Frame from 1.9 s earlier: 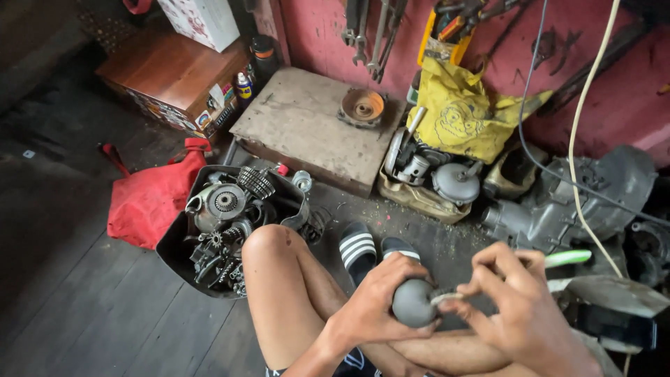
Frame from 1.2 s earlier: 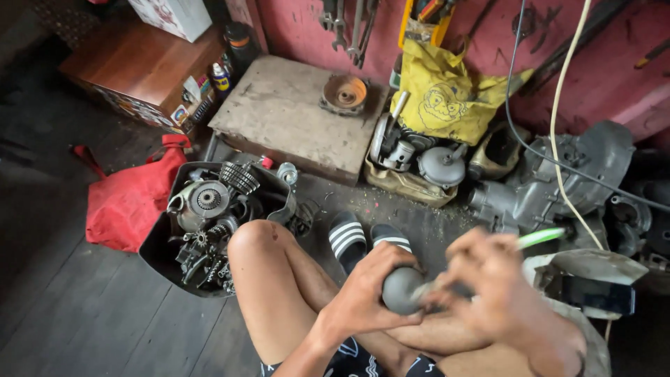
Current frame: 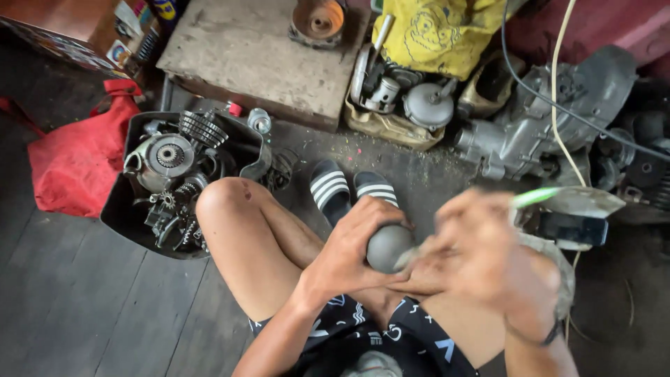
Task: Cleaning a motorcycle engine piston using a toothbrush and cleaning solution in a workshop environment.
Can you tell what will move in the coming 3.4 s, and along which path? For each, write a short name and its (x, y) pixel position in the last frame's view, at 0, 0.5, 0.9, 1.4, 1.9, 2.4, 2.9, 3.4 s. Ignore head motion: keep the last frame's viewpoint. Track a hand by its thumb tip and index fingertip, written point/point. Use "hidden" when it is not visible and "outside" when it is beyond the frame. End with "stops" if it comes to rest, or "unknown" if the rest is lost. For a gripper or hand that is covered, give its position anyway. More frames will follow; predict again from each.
gray metal piston: (390, 248) (396, 252) (401, 260) (403, 258) (402, 260) (402, 260) (398, 261) (397, 262)
green and white toothbrush: (478, 226) (478, 231) (472, 251) (469, 246) (464, 245) (466, 246) (463, 249) (455, 250)
left hand: (407, 273)/(406, 227) (416, 274)/(412, 230) (424, 285)/(419, 238) (420, 284)/(421, 236) (422, 281)/(421, 236) (418, 289)/(420, 238) (416, 283)/(416, 236) (419, 283)/(419, 237)
right hand: (407, 274)/(421, 262) (412, 275)/(425, 264) (427, 289)/(433, 258) (418, 282)/(416, 269) (413, 276)/(412, 266) (407, 285)/(417, 266) (412, 288)/(416, 279) (407, 284)/(413, 281)

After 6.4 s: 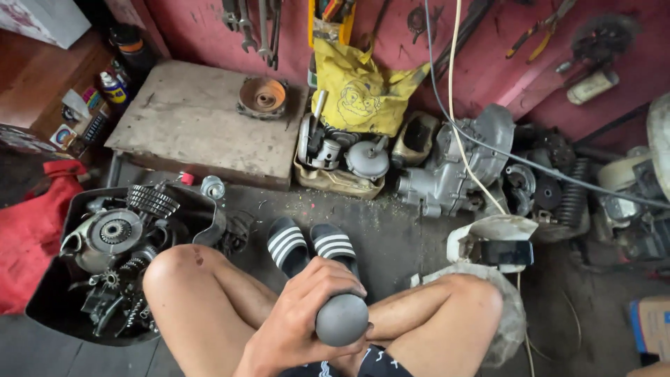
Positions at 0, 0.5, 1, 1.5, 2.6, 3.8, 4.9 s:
gray metal piston: (341, 319) (336, 330) (348, 304) (352, 291) (349, 297) (350, 302) (356, 306)
green and white toothbrush: hidden hidden (529, 334) (429, 264) (395, 280) (397, 292) (405, 278)
left hand: (364, 335)/(362, 292) (357, 345)/(357, 301) (363, 322)/(362, 280) (367, 308)/(362, 267) (371, 322)/(365, 275) (364, 307)/(364, 282) (368, 311)/(365, 296)

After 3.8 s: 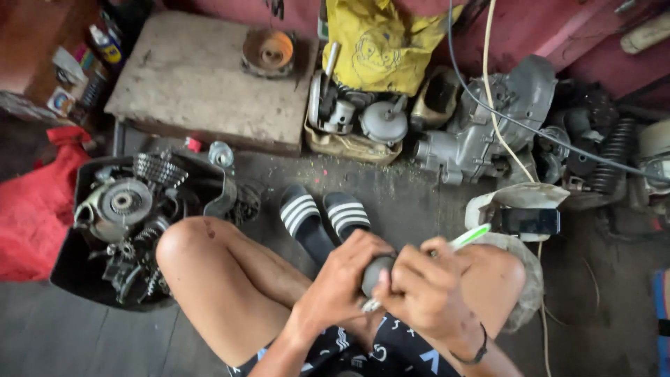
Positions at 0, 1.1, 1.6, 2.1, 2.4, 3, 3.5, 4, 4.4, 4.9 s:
gray metal piston: (377, 275) (382, 279) (384, 280) (381, 279) (377, 280) (372, 279) (375, 279) (373, 277) (368, 263) (361, 259)
green and white toothbrush: (427, 266) (434, 251) (428, 261) (426, 271) (414, 282) (440, 253) (438, 257) (434, 266) (437, 273) (420, 285)
left hand: (391, 281)/(391, 255) (395, 284)/(390, 268) (401, 293)/(394, 265) (407, 313)/(394, 259) (405, 303)/(388, 254) (390, 298)/(382, 255) (390, 298)/(383, 251) (387, 285)/(383, 247) (385, 276)/(372, 234) (380, 277)/(368, 234)
right hand: (393, 258)/(406, 275) (394, 255)/(409, 258) (403, 253)/(411, 254) (420, 247)/(427, 257) (413, 247)/(426, 275) (433, 239)/(444, 257) (433, 243)/(440, 258) (434, 248)/(443, 268) (435, 281)/(431, 263) (419, 327)/(406, 297)

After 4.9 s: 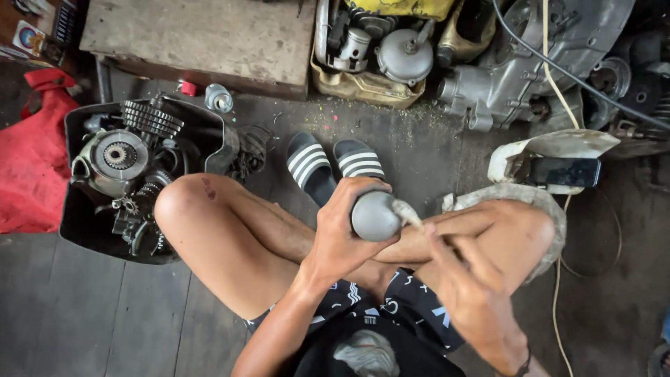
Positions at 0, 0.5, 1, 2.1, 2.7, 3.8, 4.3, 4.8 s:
gray metal piston: (375, 216) (378, 220) (372, 204) (366, 202) (362, 201) (341, 198) (335, 195) (329, 192)
green and white toothbrush: (438, 243) (428, 261) (428, 227) (404, 232) (396, 236) (372, 233) (379, 217) (376, 211)
left hand: (395, 235)/(384, 189) (398, 237)/(388, 194) (384, 222)/(382, 183) (378, 215)/(374, 182) (373, 218)/(370, 182) (359, 212)/(348, 177) (352, 211)/(340, 175) (349, 205)/(333, 172)
right hand: (434, 285)/(422, 255) (424, 279)/(400, 251) (425, 247)/(409, 215) (403, 246)/(381, 208) (398, 243)/(377, 207) (386, 245)/(359, 209) (383, 235)/(360, 202) (380, 231)/(355, 201)

